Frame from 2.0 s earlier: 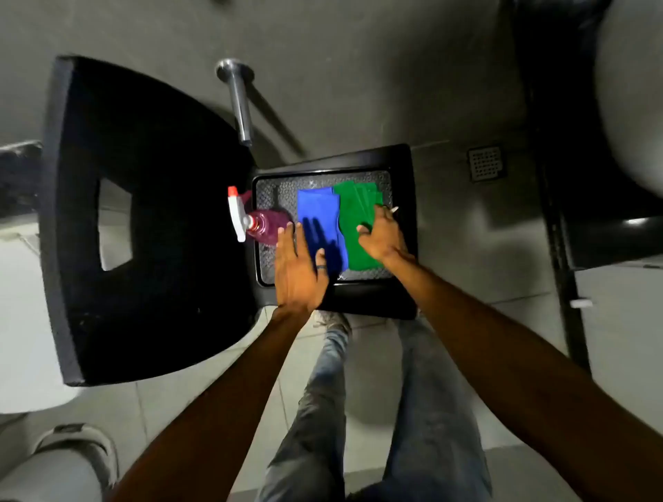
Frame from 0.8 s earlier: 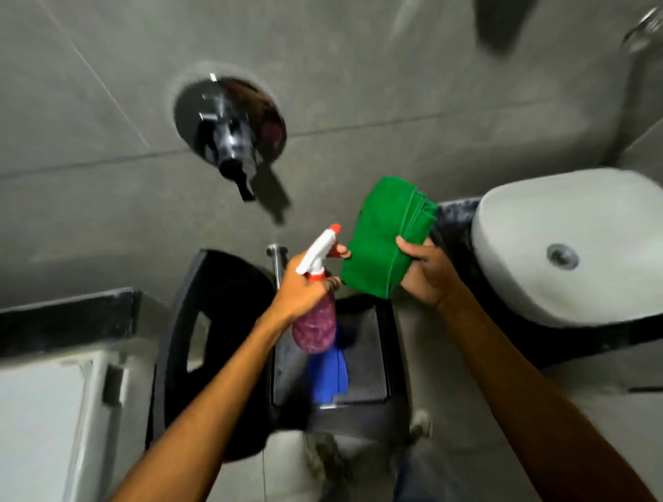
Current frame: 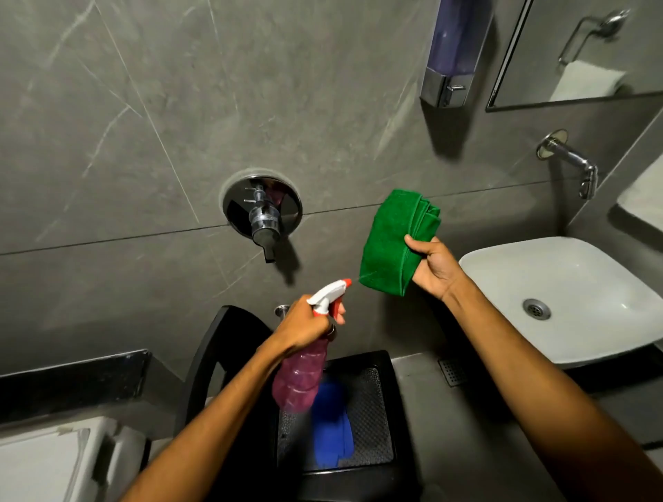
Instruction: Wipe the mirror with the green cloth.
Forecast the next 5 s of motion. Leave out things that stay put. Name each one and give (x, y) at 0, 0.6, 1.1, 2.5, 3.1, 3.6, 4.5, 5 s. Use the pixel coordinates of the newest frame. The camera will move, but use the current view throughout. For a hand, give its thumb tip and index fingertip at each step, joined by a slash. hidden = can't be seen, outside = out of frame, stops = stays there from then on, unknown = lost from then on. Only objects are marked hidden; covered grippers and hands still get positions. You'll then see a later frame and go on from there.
green cloth: (398, 242) (390, 275) (380, 355) (604, 25) outside outside outside outside
pink spray bottle: (307, 357) (306, 375) (289, 400) hidden hidden hidden hidden hidden
left hand: (327, 329)/(355, 284) (329, 359)/(336, 344) (302, 395)/(287, 385) outside outside outside outside outside
right hand: (402, 242)/(395, 228) (391, 275)/(386, 264) (383, 356)/(377, 343) outside outside outside outside outside

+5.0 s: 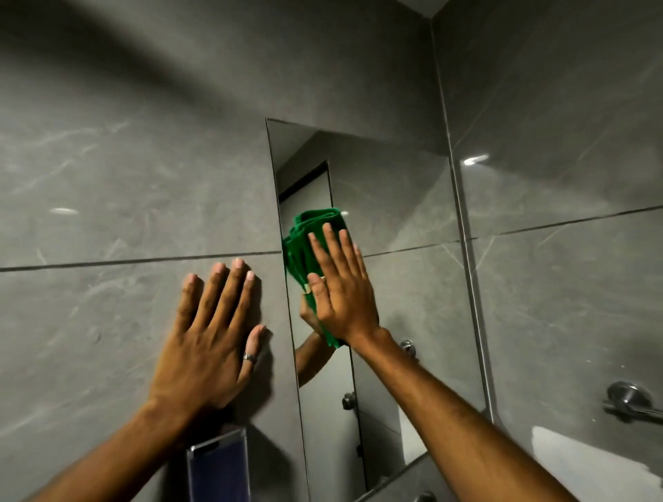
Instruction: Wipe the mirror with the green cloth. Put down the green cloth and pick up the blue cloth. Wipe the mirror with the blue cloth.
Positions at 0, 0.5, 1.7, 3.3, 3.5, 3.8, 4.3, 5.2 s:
green cloth: (314, 264) (432, 283) (403, 409) hidden hidden hidden hidden hidden
right hand: (315, 275)/(317, 235) (433, 273)/(444, 254) (396, 411)/(409, 374) unknown

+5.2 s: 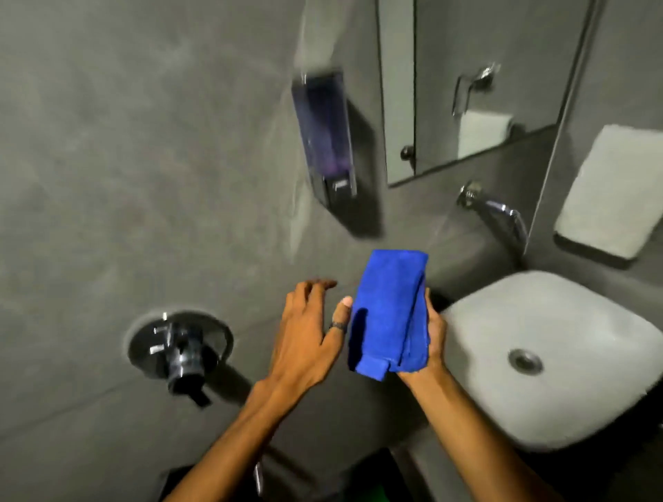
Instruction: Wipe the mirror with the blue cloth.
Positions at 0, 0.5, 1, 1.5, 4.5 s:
blue cloth: (391, 313) (402, 112) (520, 63) (523, 44) outside
left hand: (346, 300)/(336, 284) outside outside outside outside
right hand: (416, 289)/(384, 279) (381, 139)/(389, 102) (510, 71)/(528, 44) (518, 41)/(544, 18) outside

